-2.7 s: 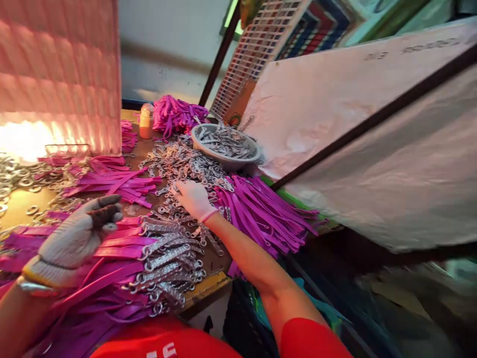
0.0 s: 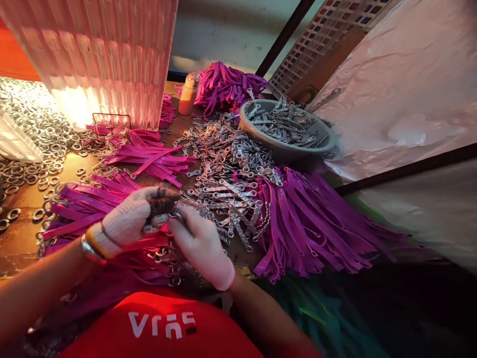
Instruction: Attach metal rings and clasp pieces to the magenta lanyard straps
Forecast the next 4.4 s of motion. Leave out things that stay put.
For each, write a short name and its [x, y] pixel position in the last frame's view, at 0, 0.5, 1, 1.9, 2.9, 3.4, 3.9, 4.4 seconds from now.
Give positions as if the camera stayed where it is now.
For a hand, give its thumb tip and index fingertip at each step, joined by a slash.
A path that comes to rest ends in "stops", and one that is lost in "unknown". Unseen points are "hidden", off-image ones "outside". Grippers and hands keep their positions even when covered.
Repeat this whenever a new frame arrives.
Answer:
metal ring: [173, 215] [178, 220] [195, 192] hidden hidden hidden [157, 252] [178, 237]
flat silver clasp piece: [160, 219] [184, 226] [199, 199] hidden hidden hidden hidden [187, 240]
magenta lanyard strap: hidden hidden hidden [128, 208] [125, 203] [129, 208] [123, 211] [129, 222]
left hand: [171, 203]/[178, 199] [188, 150]/[187, 146] unknown
right hand: [174, 219]/[169, 217] [178, 222]/[174, 219] [201, 194]/[190, 186] [153, 231]/[152, 223] [150, 232]/[151, 221] [156, 232]/[153, 225] [165, 255]/[169, 248] [170, 247]/[167, 231]

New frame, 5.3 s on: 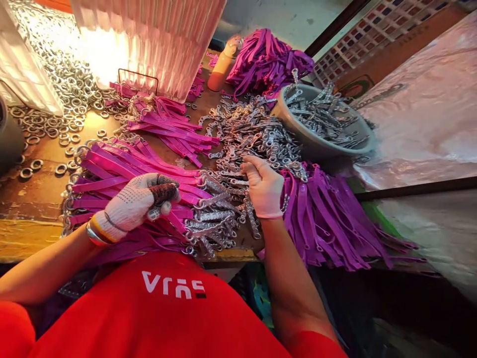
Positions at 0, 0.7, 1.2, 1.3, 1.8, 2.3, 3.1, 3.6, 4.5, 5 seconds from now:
metal ring: [154, 214] [200, 186] [188, 197] [192, 194] [194, 161] hidden hidden hidden hidden hidden
flat silver clasp piece: [243, 169] [191, 181] hidden hidden hidden hidden hidden hidden hidden hidden
magenta lanyard strap: hidden hidden [164, 131] [163, 132] [164, 145] [147, 154] [156, 203] [148, 207] hidden hidden
flat silver clasp piece: hidden hidden hidden hidden hidden hidden hidden [252, 189] [173, 192] [192, 188]
left hand: [179, 187]/[176, 196] [197, 182]/[197, 184] [207, 135]/[200, 133] [203, 135]/[197, 133] [174, 156]/[180, 160] [171, 197]/[179, 196] unknown
right hand: [245, 166]/[239, 160] [199, 193]/[197, 202] [191, 204]/[184, 193] [197, 200]/[190, 185] [201, 168]/[189, 151] [187, 180]/[181, 171] [180, 202]/[194, 201] [248, 194]/[249, 191] [170, 199]/[168, 177] [177, 191]/[177, 175]

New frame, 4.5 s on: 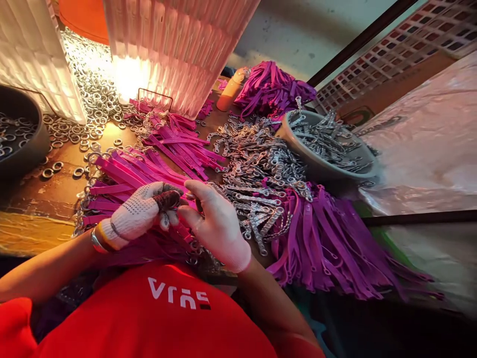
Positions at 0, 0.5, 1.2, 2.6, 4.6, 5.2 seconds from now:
metal ring: hidden hidden [179, 211] [215, 195] hidden hidden
flat silver clasp piece: [186, 199] [204, 197] [170, 205] hidden hidden hidden
magenta lanyard strap: hidden hidden hidden [174, 147] [161, 202] hidden
flat silver clasp piece: hidden hidden hidden hidden [250, 213] [193, 208]
left hand: [182, 195]/[178, 204] [172, 193]/[177, 198] [186, 203]/[182, 216] [196, 165]/[197, 168] unknown
right hand: [183, 206]/[182, 185] [189, 199]/[191, 184] [187, 207]/[172, 193] [219, 199]/[213, 185] [250, 215]/[252, 213] [193, 213]/[190, 197]

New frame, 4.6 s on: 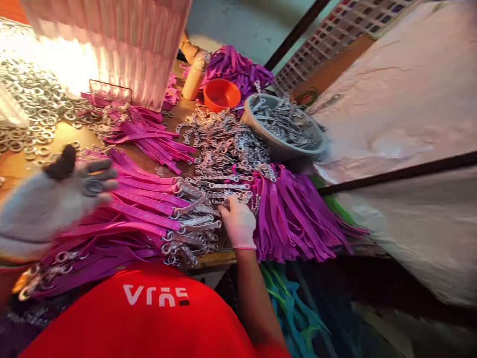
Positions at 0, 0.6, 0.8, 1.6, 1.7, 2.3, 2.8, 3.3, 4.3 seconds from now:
metal ring: hidden hidden [151, 213] [130, 222] [132, 221] [153, 213] [165, 208] [178, 192] hidden
flat silver clasp piece: [222, 203] [161, 211] [166, 210] [165, 211] [162, 213] [164, 205] hidden hidden hidden
magenta lanyard strap: hidden hidden hidden hidden hidden hidden [151, 139] [146, 141] [124, 188]
right hand: [222, 205]/[224, 203] [154, 218]/[150, 201] [148, 220]/[141, 206] [150, 220]/[146, 199] [150, 221]/[146, 201] [163, 213]/[164, 206] [168, 213]/[166, 202] [180, 199]/[174, 185] [157, 201]/[153, 187]

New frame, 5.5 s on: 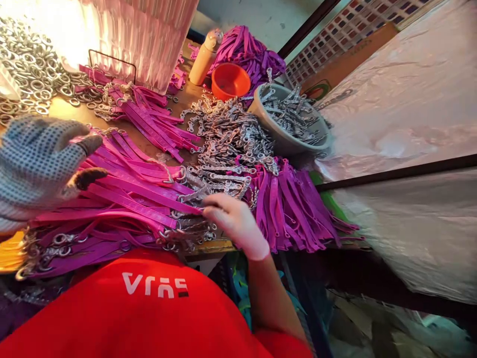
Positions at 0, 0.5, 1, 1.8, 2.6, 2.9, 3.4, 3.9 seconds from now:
magenta lanyard strap: [145, 189] [128, 193] [128, 193] hidden hidden hidden hidden hidden
metal ring: hidden hidden hidden [159, 206] [184, 201] [191, 200] [165, 167] hidden
flat silver clasp piece: hidden [205, 168] [184, 204] [181, 198] [176, 175] [176, 178] [146, 142] [141, 143]
magenta lanyard strap: hidden hidden hidden hidden [146, 123] [143, 118] [120, 163] [135, 156]
left hand: [94, 177]/[99, 144] [117, 258]/[134, 247] unknown
right hand: [202, 202]/[202, 202] [208, 169]/[205, 167] [183, 213]/[177, 201] [158, 213]/[158, 220] [170, 219]/[171, 219] [199, 198]/[188, 192] [169, 169]/[159, 160] [162, 184]/[157, 163]

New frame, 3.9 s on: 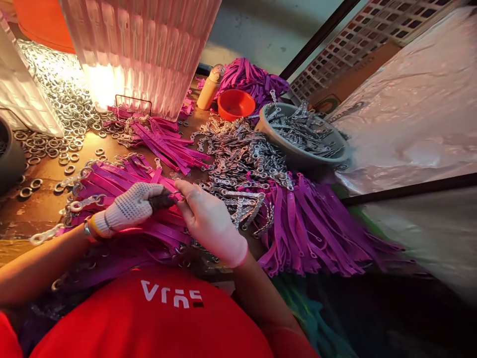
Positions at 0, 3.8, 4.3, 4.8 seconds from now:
flat silver clasp piece: [160, 167] [185, 194] stops
flat silver clasp piece: hidden [253, 174] [241, 187] [224, 178]
right hand: [179, 202]/[174, 183] [229, 189]/[226, 183] [258, 191]/[257, 187] [227, 177]/[223, 172]

